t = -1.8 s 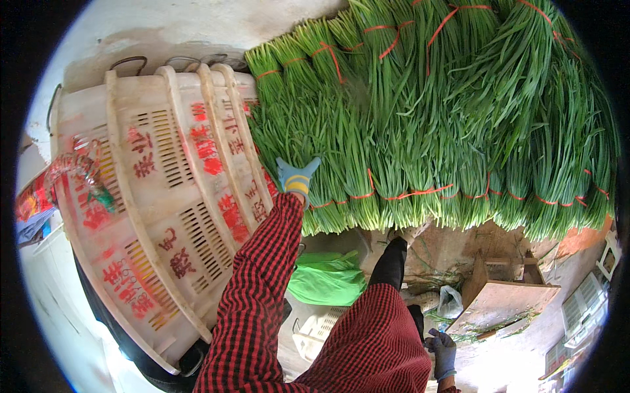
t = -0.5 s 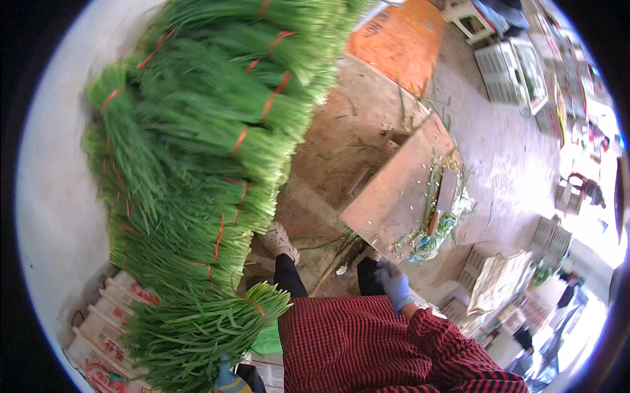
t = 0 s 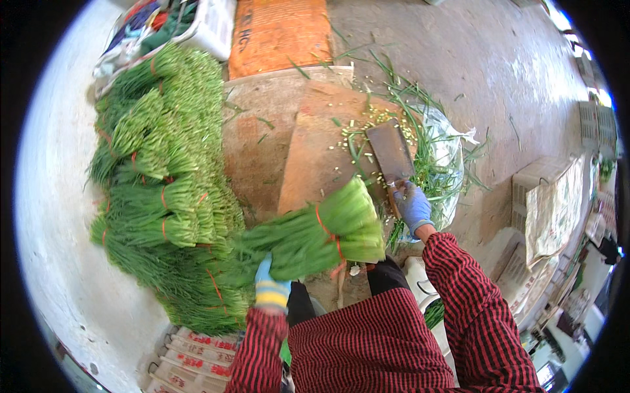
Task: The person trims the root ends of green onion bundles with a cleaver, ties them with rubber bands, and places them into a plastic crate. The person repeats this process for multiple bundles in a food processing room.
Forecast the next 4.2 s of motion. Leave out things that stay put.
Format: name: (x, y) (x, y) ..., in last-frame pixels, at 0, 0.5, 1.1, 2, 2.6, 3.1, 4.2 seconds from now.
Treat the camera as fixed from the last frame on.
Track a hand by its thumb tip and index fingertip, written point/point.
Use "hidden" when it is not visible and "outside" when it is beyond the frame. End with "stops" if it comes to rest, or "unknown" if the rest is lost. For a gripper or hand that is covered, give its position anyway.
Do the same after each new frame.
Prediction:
green onion bundle with red tie: (300, 224) (305, 184) (299, 175) (281, 190) (288, 186) (291, 186) (301, 186)
green onion bundle with red tie: (315, 255) (334, 235) (334, 235) (334, 235) (334, 235) (334, 235) (315, 238)
cleaver with wooden handle: (391, 157) (397, 154) (421, 163) (367, 164) (364, 162) (365, 154) (389, 223)
left hand: (265, 257)/(271, 249) (317, 246)/(300, 222) (341, 187)/(333, 138) (330, 182)/(319, 161) (342, 179)/(333, 153) (345, 186)/(333, 152) (357, 232)/(348, 214)
right hand: (396, 190)/(404, 185) (389, 194)/(395, 190) (407, 199)/(411, 187) (377, 206)/(378, 210) (372, 202)/(373, 204) (369, 190)/(375, 192) (399, 263)/(401, 264)

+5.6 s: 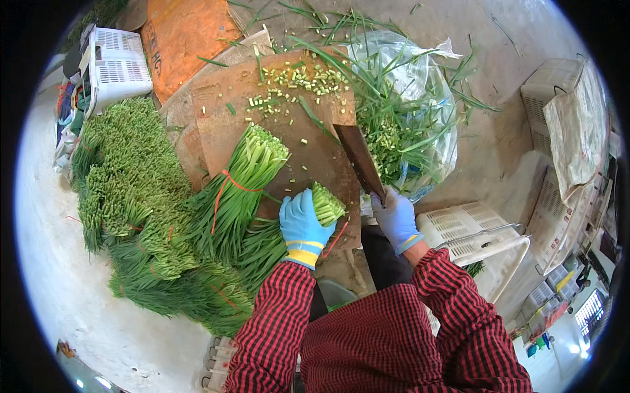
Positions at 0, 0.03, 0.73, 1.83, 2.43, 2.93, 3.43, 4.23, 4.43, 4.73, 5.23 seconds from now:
green onion bundle with red tie: (276, 241) (276, 241) (302, 312) (165, 366) (161, 377) outside outside outside outside (169, 384) (178, 384)
cleaver with wooden handle: (360, 160) (361, 157) (324, 149) stops
left hand: (332, 218)/(309, 190) (333, 220)/(309, 190) (321, 362)/(330, 356) (156, 363)/(143, 352) (155, 377)/(144, 361) (143, 387)/(132, 378) outside (101, 377)/(98, 357) (112, 377)/(111, 359) (140, 373)/(139, 358) (150, 376)/(147, 361)
right hand: (362, 195)/(368, 194) (362, 193)/(369, 192) (312, 311)/(306, 323) outside unknown

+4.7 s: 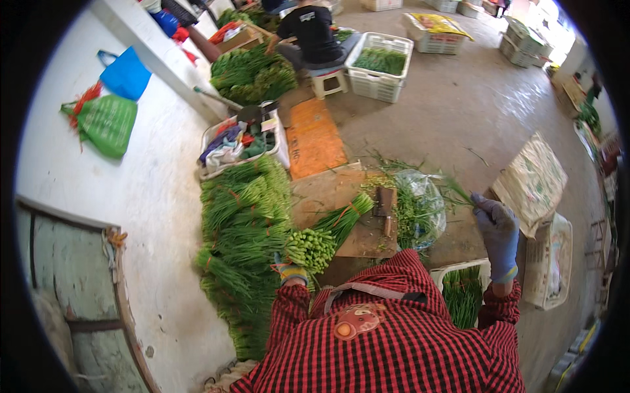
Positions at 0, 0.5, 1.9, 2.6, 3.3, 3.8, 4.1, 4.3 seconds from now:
green onion bundle with red tie: (303, 249) (305, 254) (298, 257) (296, 261) (296, 259) (293, 251) (288, 246) (287, 249)
left hand: (279, 244)/(294, 232) (278, 252)/(292, 239) (275, 260)/(288, 244) (276, 263)/(289, 247) (267, 265)/(282, 252) (269, 263)/(282, 246) (275, 255)/(290, 243) (272, 256)/(286, 241)
right hand: (470, 215)/(472, 194) (344, 253)/(334, 229) (342, 254)/(335, 242) (326, 253)/(327, 243) (350, 239)/(351, 237) (421, 200)/(425, 182) (332, 250)/(334, 235) (337, 247)/(339, 238)

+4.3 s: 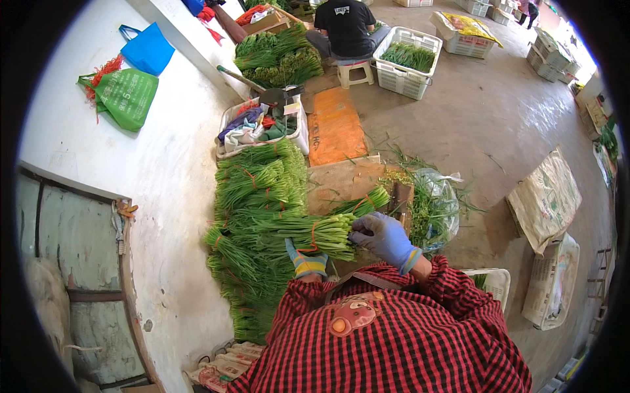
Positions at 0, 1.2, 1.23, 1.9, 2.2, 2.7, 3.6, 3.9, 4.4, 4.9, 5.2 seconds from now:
green onion bundle with red tie: (360, 205) (360, 205) (360, 205) (360, 205) (360, 205) (360, 205) (360, 205) (360, 205) (342, 189) (358, 210) (358, 210)
green onion bundle with red tie: (300, 234) (286, 231) (286, 231) (289, 231) (293, 236) (298, 238) (369, 254) (342, 254) (348, 263) (393, 202) (384, 238)
left hand: (284, 239)/(300, 226) (272, 241)/(283, 230) (272, 241)/(284, 231) (270, 241)/(280, 232) (275, 237)/(286, 229) (288, 237)/(293, 235) (368, 270)/(360, 269) (347, 268)/(343, 267) (342, 267)/(346, 262) (370, 242)/(373, 244) (380, 243)/(379, 244)
right hand: (353, 237)/(356, 228) (335, 239)/(345, 236) (335, 240)/(345, 236) (334, 222)/(349, 220) (347, 235)/(357, 237) (426, 214)/(432, 212) (385, 246)/(381, 250) (358, 247)/(361, 247) (378, 207)/(368, 195) (405, 213)/(402, 223) (394, 231)/(394, 236)

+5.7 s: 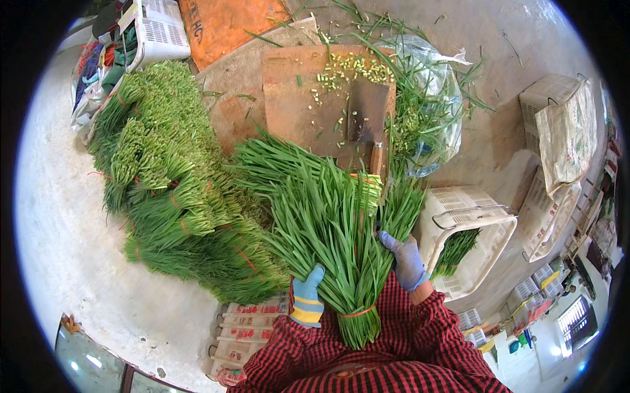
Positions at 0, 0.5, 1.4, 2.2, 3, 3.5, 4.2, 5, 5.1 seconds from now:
green onion bundle with red tie: (290, 165) (290, 165) (290, 165) (255, 241) (259, 189) (270, 144) stops
green onion bundle with red tie: (340, 251) (341, 257) (276, 240) (330, 194) (319, 199) (328, 144) stops
left hand: (316, 267)/(311, 254) (328, 276)/(315, 260) (287, 299)/(326, 271) (264, 263)/(262, 259) (285, 231)/(263, 217) (305, 169)/(281, 159) (303, 171)/(282, 160) (307, 167)/(284, 160) (306, 167)/(285, 160)
right hand: (385, 236)/(383, 225) (364, 240)/(366, 225) (310, 214)/(303, 207) (343, 232)/(354, 214) (328, 245)/(320, 217) (328, 204)/(340, 194) (317, 208)/(326, 210) (321, 219)/(331, 223) (308, 214)/(313, 225)

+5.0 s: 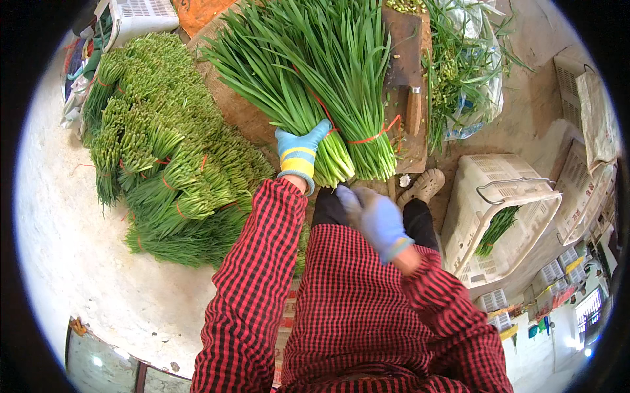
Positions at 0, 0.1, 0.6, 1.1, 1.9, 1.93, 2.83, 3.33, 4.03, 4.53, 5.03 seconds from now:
green onion bundle with red tie: (285, 103) (285, 102) (289, 104) (293, 106) (299, 111) (299, 111) (287, 107) (290, 106) (287, 105) (290, 105) (286, 108)
single green onion stalk: hidden hidden hidden hidden hidden hidden hidden (382, 212) (440, 119) stops
left hand: (325, 122)/(296, 118) (324, 122)/(297, 117) (333, 151)/(285, 125) (331, 161)/(286, 130) (333, 148)/(299, 131) (333, 147)/(300, 132) (326, 149)/(305, 132) (324, 150)/(302, 132) (325, 148)/(309, 133) (328, 148)/(308, 134) (318, 142)/(305, 132)
right hand: (347, 189)/(361, 195) (329, 183)/(337, 198) (436, 252)/(442, 256) (343, 182)/(349, 173) (355, 196)/(365, 198) (357, 204)/(366, 207) (333, 171)/(343, 178) (422, 252)/(423, 254) (356, 175)/(355, 169) (345, 169)/(351, 169) (410, 206)/(415, 210)

